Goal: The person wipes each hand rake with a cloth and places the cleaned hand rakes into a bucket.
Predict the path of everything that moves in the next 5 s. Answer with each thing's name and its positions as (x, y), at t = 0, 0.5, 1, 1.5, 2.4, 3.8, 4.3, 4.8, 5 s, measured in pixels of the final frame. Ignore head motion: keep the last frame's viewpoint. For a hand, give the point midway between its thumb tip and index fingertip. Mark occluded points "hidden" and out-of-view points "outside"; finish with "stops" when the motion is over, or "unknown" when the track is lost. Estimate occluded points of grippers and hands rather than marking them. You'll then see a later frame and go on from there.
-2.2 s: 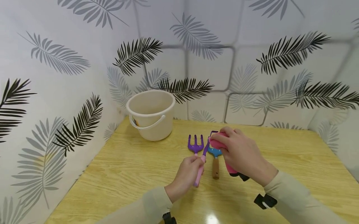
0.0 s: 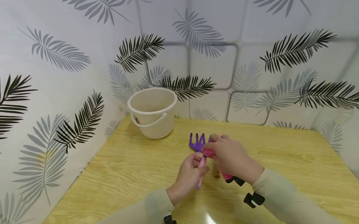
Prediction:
purple hand rake with pink handle: (203, 161) (205, 164) (208, 166) (204, 167) (175, 126) (153, 108) (158, 109) (162, 109) (162, 109)
pink cloth with black edging: (212, 154) (208, 150) (202, 147) (227, 143) (239, 129) (252, 155) (251, 156) (245, 156) (245, 156)
left hand: (205, 161) (208, 164) (210, 165) (208, 164) (179, 130) (160, 108) (166, 104) (164, 106) (165, 101)
right hand: (209, 150) (207, 148) (202, 147) (200, 153) (230, 130) (245, 154) (244, 155) (237, 155) (240, 154)

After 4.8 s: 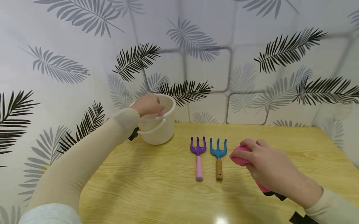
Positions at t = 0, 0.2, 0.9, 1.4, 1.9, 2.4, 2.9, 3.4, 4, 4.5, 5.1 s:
purple hand rake with pink handle: (199, 159) (199, 159) (199, 159) (197, 157) (194, 155) (205, 163) (207, 166) (208, 167) (209, 168) stops
pink cloth with black edging: (242, 157) (242, 157) (241, 161) (236, 165) (231, 158) (216, 156) (213, 160) (213, 160) (214, 159) (212, 160) (223, 154)
left hand: (162, 111) (163, 106) (197, 159) (198, 161) (198, 157) (207, 166) (209, 170) (211, 170) (213, 170) (212, 169) (214, 172)
right hand: (235, 156) (237, 156) (234, 159) (230, 164) (225, 156) (213, 152) (212, 157) (214, 158) (215, 157) (213, 158) (223, 152)

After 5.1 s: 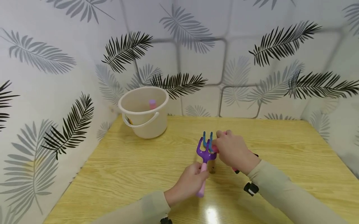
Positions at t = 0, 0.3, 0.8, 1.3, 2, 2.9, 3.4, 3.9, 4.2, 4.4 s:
pink cloth with black edging: (216, 148) (221, 129) (207, 152) (203, 146) (200, 151) (204, 146) (210, 143) (206, 153) (208, 157) (203, 152)
right hand: (216, 146) (215, 141) (207, 151) (202, 146) (201, 150) (204, 147) (209, 148) (208, 152) (206, 156) (205, 152)

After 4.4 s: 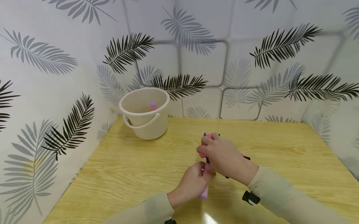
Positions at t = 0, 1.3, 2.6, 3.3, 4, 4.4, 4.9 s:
purple hand rake with pink handle: (208, 167) (207, 167) (206, 167) (203, 166) stops
pink cloth with black edging: (204, 153) (203, 152) (203, 154) (210, 154) (211, 153) (201, 155) (213, 150)
left hand: (211, 169) (210, 169) (210, 168) (207, 167) stops
right hand: (205, 153) (206, 152) (205, 153) (209, 153) (209, 151) (200, 153) (213, 148)

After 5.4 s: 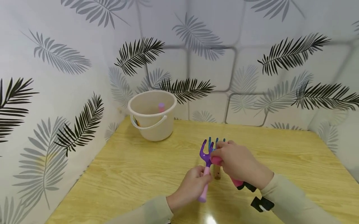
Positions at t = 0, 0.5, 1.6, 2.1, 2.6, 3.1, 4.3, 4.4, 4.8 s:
purple hand rake with pink handle: (207, 169) (207, 168) (205, 160) (204, 161) (203, 162) (203, 163) (208, 166) stops
pink cloth with black edging: (217, 160) (226, 145) (222, 147) (216, 154) (217, 151) (211, 158) (220, 147) (220, 149) (211, 154)
left hand: (211, 169) (211, 168) (207, 159) (206, 160) (207, 162) (207, 162) (211, 166) stops
right hand: (216, 157) (223, 144) (217, 144) (211, 150) (214, 149) (209, 155) (218, 146) (218, 146) (210, 151)

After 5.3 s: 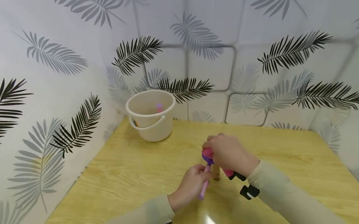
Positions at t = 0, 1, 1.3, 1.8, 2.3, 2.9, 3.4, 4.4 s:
purple hand rake with pink handle: (208, 168) (206, 168) (208, 167) (207, 174) (205, 176) (209, 167) (205, 165) (205, 166)
pink cloth with black edging: (208, 153) (206, 158) (204, 149) (202, 162) (198, 162) (202, 144) (207, 150) (202, 153)
right hand: (209, 151) (208, 156) (204, 147) (205, 159) (200, 157) (201, 143) (207, 146) (203, 150)

